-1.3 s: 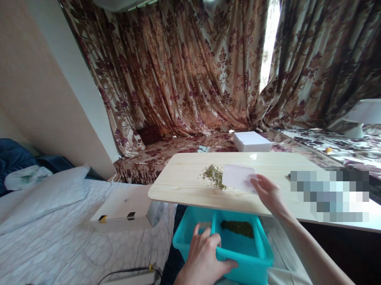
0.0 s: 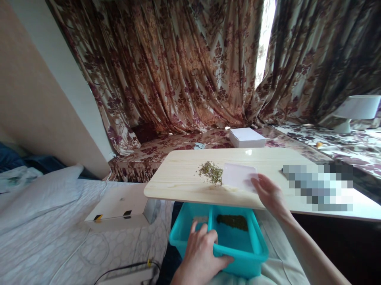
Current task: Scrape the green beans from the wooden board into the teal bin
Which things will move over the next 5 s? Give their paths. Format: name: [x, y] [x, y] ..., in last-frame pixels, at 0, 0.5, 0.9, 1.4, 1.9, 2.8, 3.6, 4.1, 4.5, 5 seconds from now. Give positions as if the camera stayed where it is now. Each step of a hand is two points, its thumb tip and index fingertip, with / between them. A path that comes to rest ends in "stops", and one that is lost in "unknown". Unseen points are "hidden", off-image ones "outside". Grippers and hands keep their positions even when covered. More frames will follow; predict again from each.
white plastic scraper: [239, 177] [239, 177] [238, 178] [237, 180] [237, 180] [233, 180] [230, 177] [230, 174] [230, 175] [225, 175]
right hand: [250, 177]/[248, 176] [249, 177]/[247, 176] [249, 178]/[247, 178] [249, 180]/[247, 179] [247, 180]/[247, 180] [244, 178]/[243, 179] [240, 175]/[238, 175] [240, 174]/[237, 172] [240, 174]/[237, 173] [234, 173]/[232, 173]

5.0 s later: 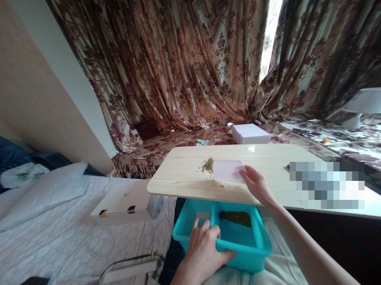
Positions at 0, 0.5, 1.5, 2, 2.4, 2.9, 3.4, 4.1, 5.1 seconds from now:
white plastic scraper: [229, 171] [228, 171] [232, 184] [223, 183] [252, 172] [249, 172] [244, 171] [244, 174] [249, 177]
teal divided bin: [222, 233] [222, 232] [208, 231] [201, 229] [226, 233] [223, 232] stops
pile of green beans: [208, 165] [207, 165] [214, 166] [214, 166] [214, 166] [218, 168] stops
left hand: [233, 254]/[221, 245] [233, 255]/[221, 244] [216, 249]/[204, 239] [209, 246]/[199, 238] [236, 257]/[224, 243] [231, 258]/[220, 245] stops
right hand: [238, 170]/[236, 169] [237, 168]/[235, 167] [244, 183]/[241, 182] [232, 179]/[230, 179] [263, 174]/[263, 171] [258, 173]/[256, 171] [255, 173]/[252, 169] [255, 175]/[253, 171] [259, 179]/[258, 175]

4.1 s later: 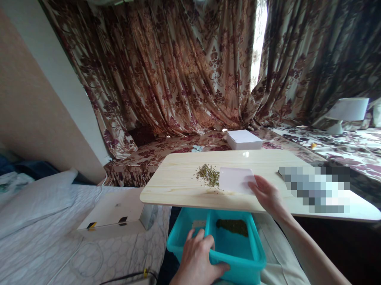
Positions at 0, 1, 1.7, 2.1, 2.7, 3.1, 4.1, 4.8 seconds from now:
white plastic scraper: [237, 180] [241, 183] [237, 185] [234, 185] [234, 186] [238, 195] [237, 192] [252, 179]
left hand: [224, 267]/[215, 255] [224, 268]/[214, 255] [225, 267]/[214, 256] [225, 267]/[214, 256] [222, 266]/[208, 251] [221, 265]/[208, 252] [221, 263]/[208, 252] [225, 269]/[215, 255]
right hand: [247, 181]/[245, 177] [251, 185]/[250, 181] [248, 186]/[246, 183] [244, 186]/[243, 183] [246, 189]/[245, 184] [250, 198]/[250, 192] [249, 193]/[248, 188] [263, 182]/[261, 178]

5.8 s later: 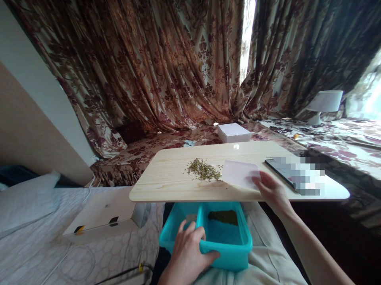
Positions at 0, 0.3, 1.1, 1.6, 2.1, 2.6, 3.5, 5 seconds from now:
white plastic scraper: [240, 174] [242, 176] [236, 173] [233, 172] [233, 172] [233, 173] [231, 173] [237, 185]
right hand: [251, 176]/[250, 173] [253, 178]/[253, 174] [245, 174]/[244, 171] [243, 173]/[241, 169] [243, 174]/[241, 171] [243, 174]/[241, 171] [242, 175]/[240, 171] [249, 187]/[249, 182]

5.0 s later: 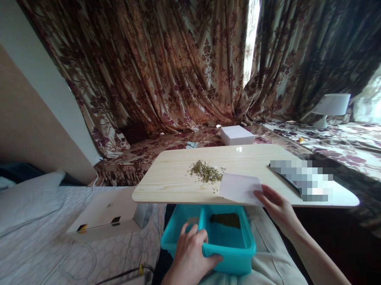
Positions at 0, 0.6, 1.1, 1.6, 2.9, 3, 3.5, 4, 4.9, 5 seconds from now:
white plastic scraper: [240, 189] [241, 187] [235, 185] [229, 180] [242, 177] stops
teal divided bin: [209, 237] [209, 235] [208, 236] [208, 236] [208, 236] [209, 237] [212, 235] [218, 236] [214, 236] [213, 236]
left hand: [216, 259]/[207, 251] [217, 262]/[206, 249] [217, 263]/[206, 252] [216, 261]/[206, 250] [217, 267]/[204, 252] [216, 265]/[204, 254] [221, 266]/[209, 249] [224, 265]/[216, 253] [224, 259]/[215, 249] [223, 257]/[214, 249]
right hand: [253, 192]/[253, 187] [253, 190]/[254, 186] [246, 186]/[246, 182] [239, 181]/[238, 177] [253, 179]/[252, 176] [254, 179]/[254, 176] stops

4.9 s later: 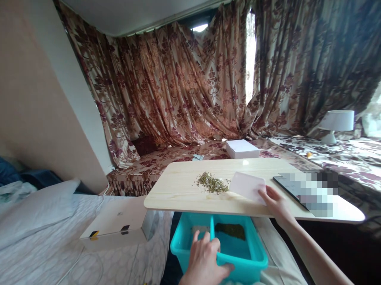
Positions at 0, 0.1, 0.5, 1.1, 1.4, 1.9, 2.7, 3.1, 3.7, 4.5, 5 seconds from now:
white plastic scraper: [248, 187] [247, 187] [244, 187] [244, 189] [243, 189] [245, 188] [243, 188] [242, 189] [240, 189] [238, 191] [237, 197]
right hand: [257, 189]/[257, 186] [256, 188]/[256, 186] [253, 189]/[253, 186] [252, 189]/[252, 187] [253, 190]/[252, 187] [254, 190]/[253, 187] [252, 190]/[251, 186] [252, 190]/[251, 186] [250, 189]/[249, 186] [248, 190]/[247, 189] [248, 194]/[246, 192]

